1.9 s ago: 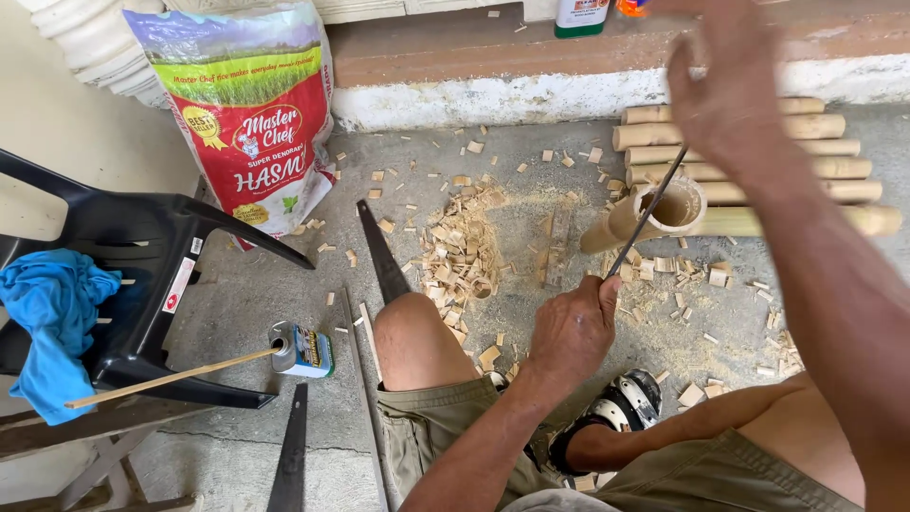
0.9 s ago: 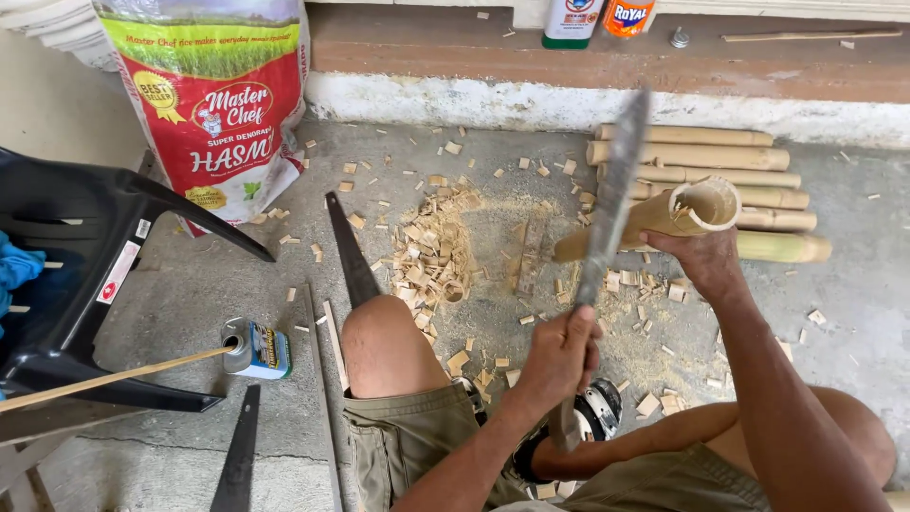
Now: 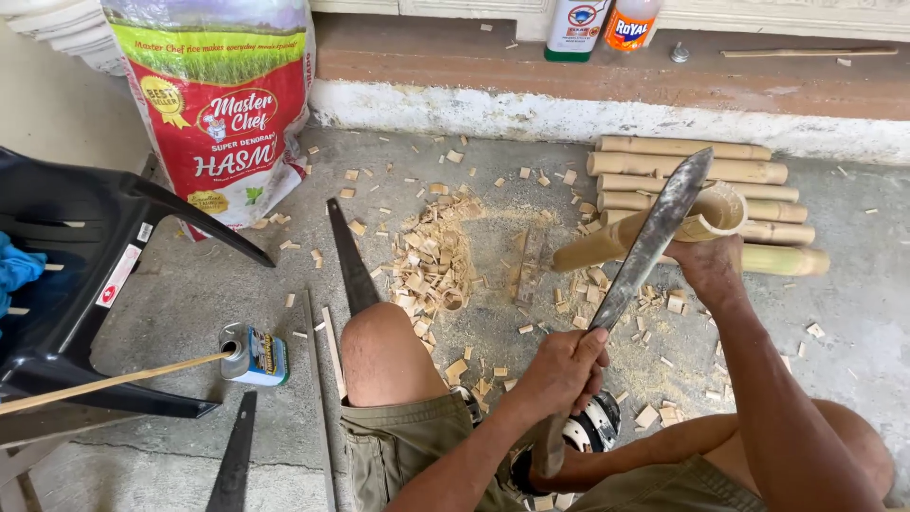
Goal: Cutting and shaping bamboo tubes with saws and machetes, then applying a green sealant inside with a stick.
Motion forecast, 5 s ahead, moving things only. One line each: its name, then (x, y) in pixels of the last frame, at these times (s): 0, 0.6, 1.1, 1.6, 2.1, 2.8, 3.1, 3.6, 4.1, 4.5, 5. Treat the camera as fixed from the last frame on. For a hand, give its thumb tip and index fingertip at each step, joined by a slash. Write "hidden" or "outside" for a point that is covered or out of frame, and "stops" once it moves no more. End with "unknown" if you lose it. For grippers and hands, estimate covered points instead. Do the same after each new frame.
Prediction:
machete: (621, 289) (590, 265) (625, 268) (671, 227) (671, 227) (643, 221) (603, 254) (596, 259) (611, 256) (605, 254) (635, 252)
bamboo tube with notched end: (654, 232) (646, 227) (647, 231) (643, 231) (639, 233) (638, 219) (653, 231) (647, 234) (653, 233) (640, 236) (635, 240)
left hand: (601, 332)/(600, 371) (581, 322)/(591, 355) (593, 332)/(599, 357) (631, 290)/(621, 301) (632, 289)/(625, 296) (618, 287)/(600, 308) (586, 291)/(602, 328) (576, 313)/(598, 346) (591, 307)/(609, 342) (585, 303)/(602, 341) (604, 306)/(602, 332)
right hand: (648, 237)/(666, 216) (638, 236)/(667, 210) (633, 248)/(660, 215) (620, 246)/(650, 217) (619, 248)/(644, 221) (623, 243)/(653, 209) (644, 248)/(668, 218) (633, 248)/(657, 218) (638, 249)/(665, 222) (626, 253)/(653, 222) (615, 258)/(644, 225)

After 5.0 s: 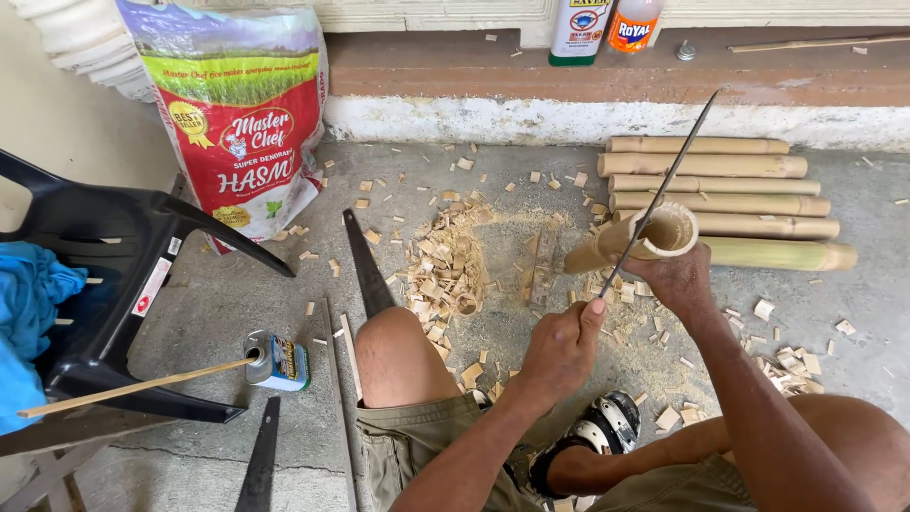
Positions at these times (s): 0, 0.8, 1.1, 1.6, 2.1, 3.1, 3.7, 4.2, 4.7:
machete: (627, 252) (632, 241) (635, 236) (632, 235) (622, 241) (590, 295) (592, 286) (520, 304) (558, 298)
bamboo tube with notched end: (633, 240) (627, 241) (624, 237) (624, 237) (621, 238) (631, 248) (636, 245) (665, 226) (637, 217)
left hand: (597, 304)/(600, 331) (605, 296)/(600, 316) (602, 299)/(604, 313) (606, 292)/(600, 316) (604, 290)/(595, 318) (562, 309)/(591, 350) (573, 314)/(598, 361) (511, 328)/(537, 362) (546, 331)/(552, 362)
right hand: (613, 259)/(640, 226) (607, 260)/(631, 227) (603, 258)/(627, 228) (603, 256)/(626, 226) (601, 253)/(628, 224) (610, 266)/(630, 240) (613, 267)/(635, 238) (658, 232)/(695, 198) (620, 227)/(664, 185)

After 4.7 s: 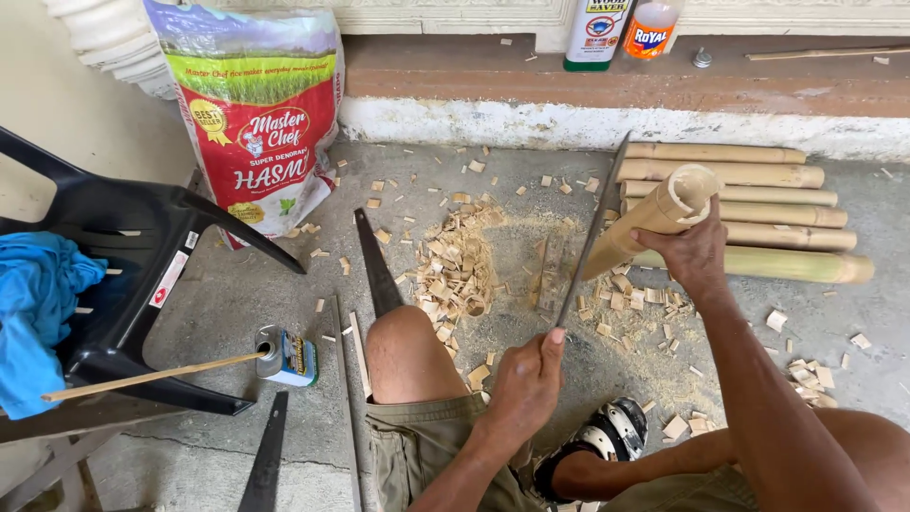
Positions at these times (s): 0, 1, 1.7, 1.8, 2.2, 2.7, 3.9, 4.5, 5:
machete: (569, 302) (616, 270) (618, 276) (623, 270) (634, 264) (654, 245) (631, 252) (630, 262) (618, 273)
bamboo tube with notched end: (650, 223) (632, 250) (633, 251) (633, 252) (634, 251) (632, 251) (633, 242) (638, 253) (636, 257)
left hand: (556, 334)/(561, 365) (600, 311)/(590, 340) (603, 315)/(596, 343) (605, 315)/(598, 343) (612, 314)/(605, 332) (621, 313)/(614, 329) (616, 303)/(600, 326) (612, 301)/(598, 329) (607, 304)/(589, 332)
right hand: (633, 233)/(678, 192) (617, 263)/(654, 223) (615, 268)/(656, 227) (615, 268)/(655, 227) (616, 269)/(656, 228) (616, 269)/(656, 228) (741, 180)/(752, 143) (632, 96)/(652, 49) (673, 121)/(684, 76)

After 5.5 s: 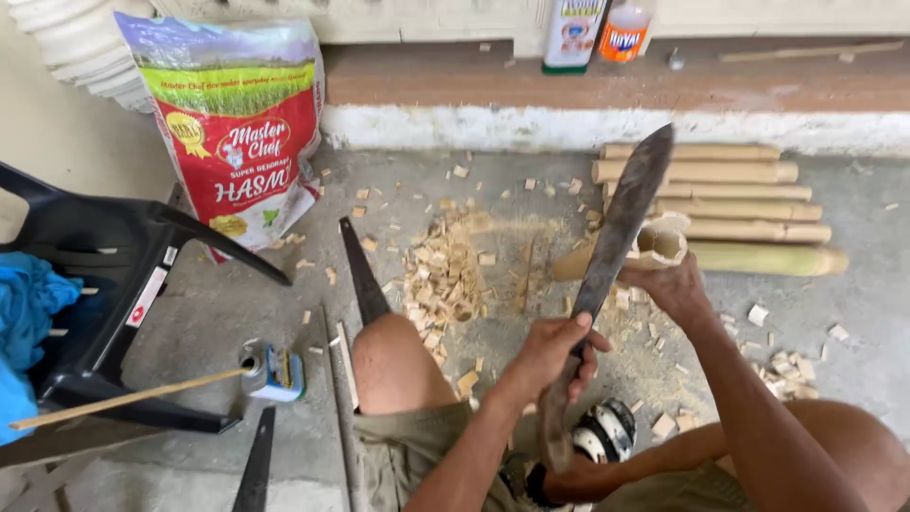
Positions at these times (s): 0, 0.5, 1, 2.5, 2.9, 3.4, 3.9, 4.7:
machete: (596, 286) (588, 287) (600, 260) (579, 309) (575, 280) (578, 302) (602, 274) (562, 275)
bamboo tube with notched end: (637, 250) (618, 237) (616, 241) (623, 245) (620, 247) (624, 248) (617, 245) (622, 227)
left hand: (585, 314)/(603, 353) (588, 322)/(596, 354) (608, 294)/(620, 328) (582, 336)/(590, 371) (576, 324)/(589, 351) (579, 325)/(585, 352) (584, 317)/(588, 334) (565, 317)/(569, 337)
right hand: (630, 282)/(621, 254) (608, 251)/(623, 220) (603, 247)/(619, 224) (604, 248)/(626, 226) (599, 257)/(629, 228) (599, 261)/(635, 227) (596, 260)/(630, 227) (603, 237)/(655, 203)

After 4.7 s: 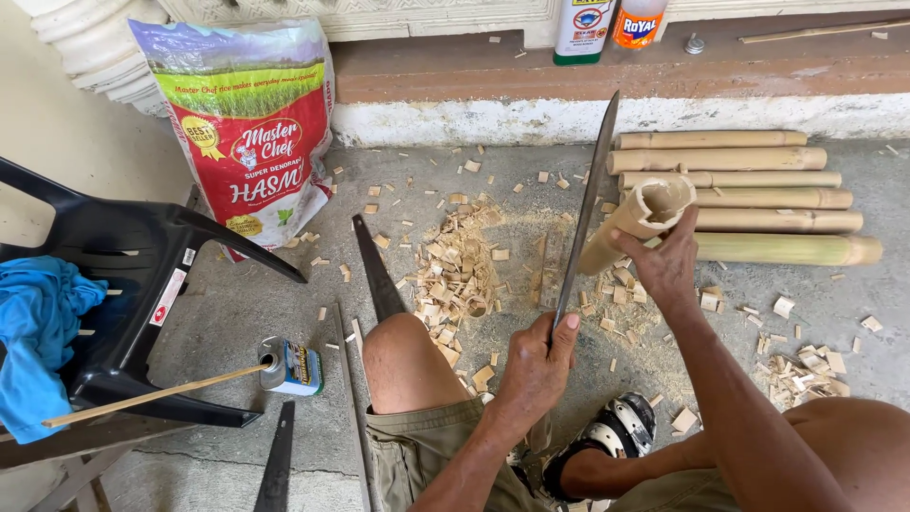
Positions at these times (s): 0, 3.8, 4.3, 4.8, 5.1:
machete: (569, 277) (318, 456) (318, 456) (318, 456) hidden
bamboo tube with notched end: (633, 225) hidden hidden hidden (520, 286)
long stick with green swab tip: (156, 394) (78, 414) (46, 468) outside outside
left hand: (573, 320)/(576, 340) (150, 388)/(153, 391) (135, 407)/(147, 408) (107, 484)/(123, 475) (113, 481)/(134, 477)

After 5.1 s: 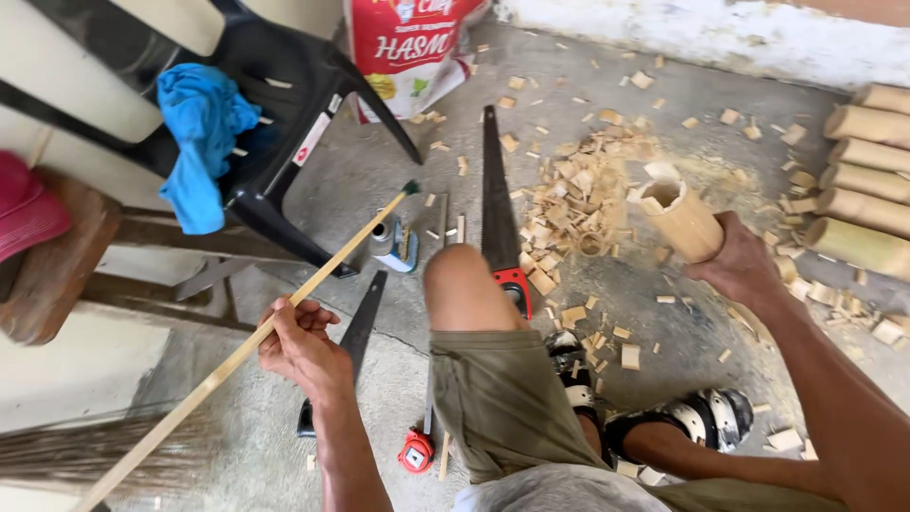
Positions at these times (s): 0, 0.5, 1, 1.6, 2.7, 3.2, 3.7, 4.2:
bamboo tube with notched end: (697, 239) (708, 249) (714, 252) (727, 246) (754, 239) (759, 233) (770, 230) (774, 234)
long stick with green swab tip: (270, 327) (434, 276) (458, 300) (494, 335) (429, 264) (452, 238) (443, 281) (403, 273)
left hand: (282, 301)/(297, 303) (500, 243)/(506, 240) (539, 262)/(538, 251) (536, 312)/(539, 298) (466, 242)/(475, 233) (502, 219)/(511, 211) (485, 263)/(491, 256) (456, 252)/(462, 243)
right hand: (688, 276)/(713, 226) (695, 278)/(718, 230) (698, 282)/(727, 233) (712, 279)/(740, 229) (731, 272)/(771, 220) (732, 274)/(773, 219) (737, 269)/(786, 209) (731, 264)/(780, 205)

